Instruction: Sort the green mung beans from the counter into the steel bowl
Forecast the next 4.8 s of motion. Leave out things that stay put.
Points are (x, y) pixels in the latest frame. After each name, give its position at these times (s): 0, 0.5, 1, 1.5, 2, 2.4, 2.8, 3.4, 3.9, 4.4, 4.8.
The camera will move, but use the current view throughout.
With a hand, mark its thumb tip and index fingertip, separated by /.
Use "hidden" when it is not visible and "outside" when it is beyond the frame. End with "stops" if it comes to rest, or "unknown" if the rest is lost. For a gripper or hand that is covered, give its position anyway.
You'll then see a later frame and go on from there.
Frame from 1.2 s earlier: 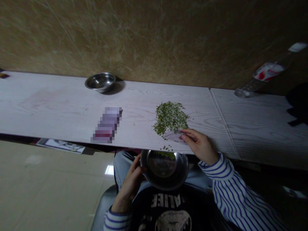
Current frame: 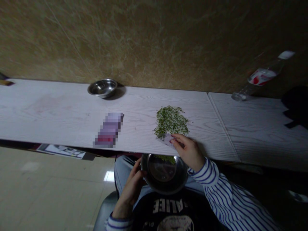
clear plastic protractor: (166, 139) (176, 126) (172, 131) (177, 137) (177, 140) (178, 141) (177, 141) (173, 143) (176, 137) (177, 139) (175, 143)
right hand: (174, 141)/(169, 137) (181, 127)/(177, 123) (178, 132)/(174, 129) (181, 137)/(178, 133) (182, 140)/(179, 136) (183, 141)/(180, 137) (182, 141)/(179, 137) (179, 142)/(177, 138) (181, 137)/(178, 133) (180, 139)/(178, 135) (181, 142)/(179, 139)

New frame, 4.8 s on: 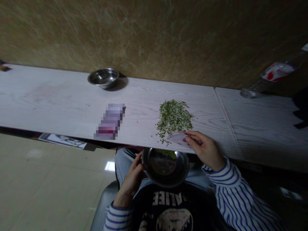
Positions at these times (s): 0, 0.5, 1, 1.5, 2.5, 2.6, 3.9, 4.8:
large steel bowl: (166, 167) (166, 167) (166, 167) (166, 167) (164, 167) (164, 167) (161, 166) (157, 165)
clear plastic protractor: (178, 138) (176, 139) (174, 138) (176, 136) (174, 137) (177, 136) (174, 135) (166, 132)
left hand: (147, 165)/(147, 151) (147, 164)/(147, 151) (147, 165)/(147, 151) (146, 165)/(147, 150) (146, 165)/(145, 151) (145, 165)/(146, 151) (143, 164)/(144, 151) (139, 164)/(140, 150)
right hand: (184, 138)/(182, 134) (184, 139)/(181, 135) (182, 137)/(179, 133) (181, 136)/(179, 131) (180, 137)/(178, 133) (182, 136)/(179, 132) (179, 135)/(177, 131) (173, 133)/(170, 129)

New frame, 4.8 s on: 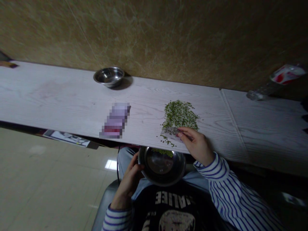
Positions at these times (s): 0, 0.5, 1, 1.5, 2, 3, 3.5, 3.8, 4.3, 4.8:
large steel bowl: (162, 166) (158, 166) (160, 167) (165, 168) (162, 170) hidden hidden (161, 165) (160, 165) (158, 160)
clear plastic protractor: (171, 132) (163, 133) (167, 138) (167, 140) (164, 143) (202, 143) (203, 139) (200, 138) (180, 132) (177, 125)
left hand: (144, 164)/(144, 150) (139, 165)/(140, 151) (142, 165)/(142, 151) (147, 167)/(146, 151) (142, 173)/(143, 156) unknown
right hand: (179, 134)/(176, 129) (171, 131)/(165, 128) (176, 136)/(171, 133) (175, 140)/(171, 134) (172, 143)/(168, 138) (210, 146)/(208, 140) (207, 143)/(208, 137) (202, 142)/(203, 135) (184, 135)/(184, 131) (182, 131)/(183, 135)

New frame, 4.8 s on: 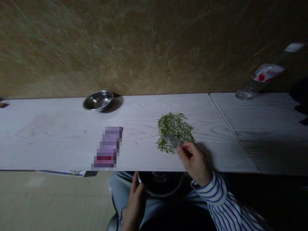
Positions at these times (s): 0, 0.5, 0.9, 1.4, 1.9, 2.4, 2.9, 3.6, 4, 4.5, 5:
large steel bowl: (160, 183) (160, 187) (158, 185) (161, 184) (163, 186) (167, 186) (169, 188) (170, 187) stops
clear plastic protractor: (173, 142) (177, 146) (157, 145) (161, 142) (167, 138) (170, 133) (176, 131) (188, 137) (186, 146) (183, 150) (186, 151)
left hand: (145, 181)/(139, 167) (145, 189)/(139, 170) (144, 185)/(140, 169) (145, 184)/(141, 168) (148, 185)/(142, 168) (151, 187)/(146, 168) (152, 186)/(147, 168) (155, 188)/(149, 169) stops
right hand: (179, 149)/(181, 153) (180, 152)/(181, 147) (162, 151)/(161, 153) (166, 146)/(165, 148) (172, 141)/(172, 142) (176, 136)/(175, 137) (182, 134)/(181, 134) (194, 140)/(193, 141) (195, 149)/(191, 149) (192, 152)/(187, 152) (195, 153)/(190, 153)

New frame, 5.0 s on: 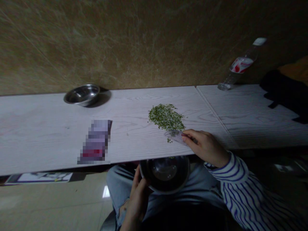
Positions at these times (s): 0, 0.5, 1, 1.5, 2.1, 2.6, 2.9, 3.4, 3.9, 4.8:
clear plastic protractor: (176, 136) (175, 138) (177, 140) (178, 139) (178, 137) (181, 141) (181, 141) (181, 141) (180, 139) (178, 145)
right hand: (184, 136)/(180, 137) (183, 138)/(179, 139) (185, 140)/(181, 141) (186, 139)/(182, 140) (186, 137)/(181, 138) (189, 141)/(186, 142) (190, 141)/(186, 143) (189, 141)/(186, 142) (188, 139)/(184, 140) (187, 145)/(183, 146)

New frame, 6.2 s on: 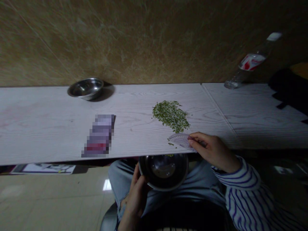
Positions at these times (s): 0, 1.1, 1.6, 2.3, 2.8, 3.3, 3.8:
clear plastic protractor: (180, 141) (181, 140) (178, 142) (189, 134) (190, 133) (189, 135) (190, 140)
right hand: (189, 141)/(186, 141) (190, 141)/(187, 142) (186, 141)/(183, 142) (194, 134)/(191, 135) (195, 133)/(192, 134) (195, 136)/(192, 137) (198, 141)/(196, 143)

